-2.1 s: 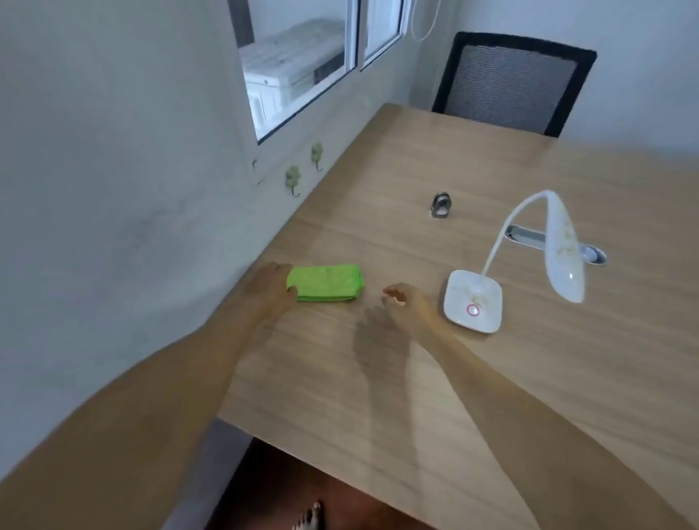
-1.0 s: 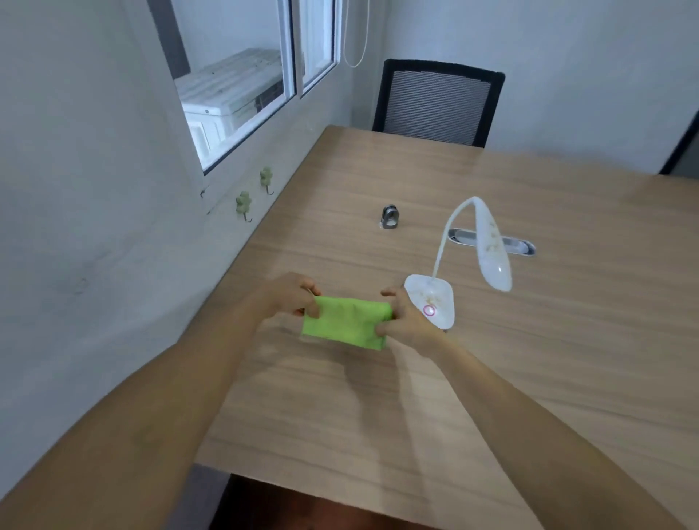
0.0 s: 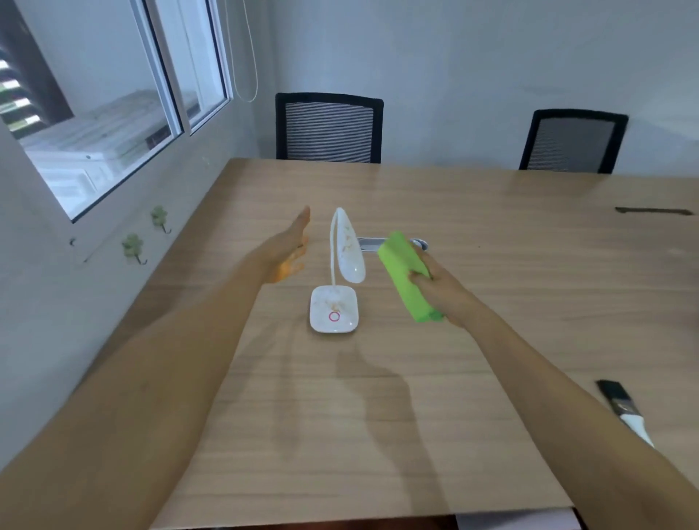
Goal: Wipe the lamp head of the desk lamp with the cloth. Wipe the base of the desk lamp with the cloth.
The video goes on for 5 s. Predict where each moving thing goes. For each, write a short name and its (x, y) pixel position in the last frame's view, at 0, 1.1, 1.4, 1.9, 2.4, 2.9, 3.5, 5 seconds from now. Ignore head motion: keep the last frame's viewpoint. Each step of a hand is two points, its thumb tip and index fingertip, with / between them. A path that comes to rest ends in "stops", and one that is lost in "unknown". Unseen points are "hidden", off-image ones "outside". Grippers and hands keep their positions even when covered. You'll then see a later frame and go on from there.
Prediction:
green cloth: (408, 276) (374, 253) (356, 235) (377, 236) (382, 303) (380, 305) (348, 302) (348, 303)
left hand: (314, 208)/(311, 222) (351, 206)/(351, 212) (355, 207)/(356, 217) (354, 211)/(351, 216) (350, 209)/(353, 216) (320, 248)/(314, 252) (314, 322)/(312, 299) (316, 322)/(313, 299)
right hand: (411, 275)/(403, 240) (417, 268)/(362, 248) (388, 250)/(344, 238) (412, 261)/(365, 233) (416, 315)/(370, 293) (399, 329)/(382, 294) (353, 318)/(346, 300) (350, 318)/(348, 298)

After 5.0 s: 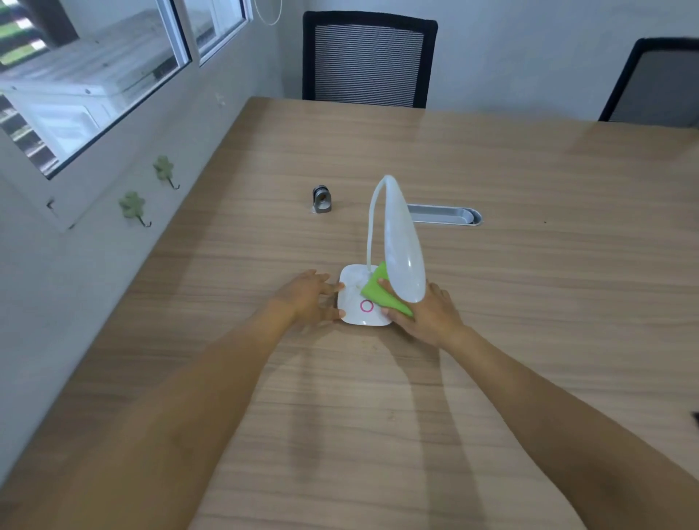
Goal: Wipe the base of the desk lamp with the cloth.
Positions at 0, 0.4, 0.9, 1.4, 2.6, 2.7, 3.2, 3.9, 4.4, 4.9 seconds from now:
green cloth: (383, 291) (387, 308) (370, 298) (351, 286) (360, 328) (390, 294) (386, 276) (349, 304) (342, 281) (322, 286)
left hand: (343, 312)/(341, 280) (344, 314)/(341, 281) (331, 308)/(327, 279) (288, 316)/(281, 288) stops
right hand: (386, 310)/(384, 283) (386, 333)/(380, 301) (369, 317)/(361, 288) (345, 302)/(348, 276) (362, 348)/(358, 321) (383, 315)/(386, 289) (387, 285)/(395, 273) (347, 330)/(355, 313) (335, 290)/(351, 276) (316, 299)/(329, 280)

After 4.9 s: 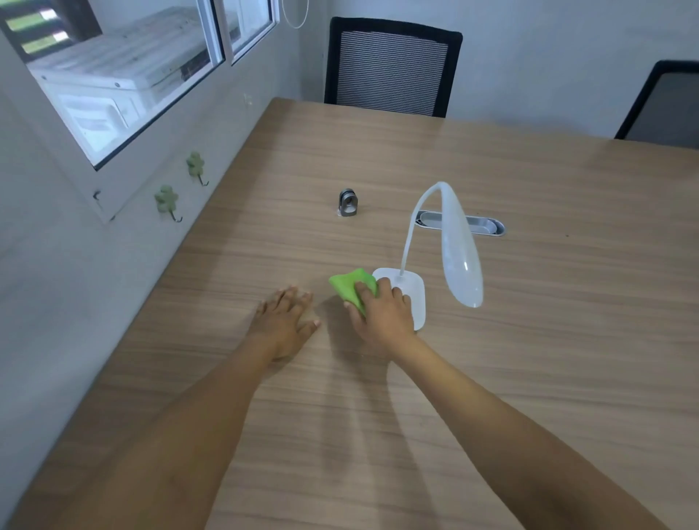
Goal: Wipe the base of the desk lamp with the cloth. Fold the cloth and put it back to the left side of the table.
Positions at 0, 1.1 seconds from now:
green cloth: (354, 288) (360, 332)
left hand: (317, 320)/(307, 290) (323, 299)/(322, 294)
right hand: (349, 302)/(360, 283) (360, 318)/(356, 321)

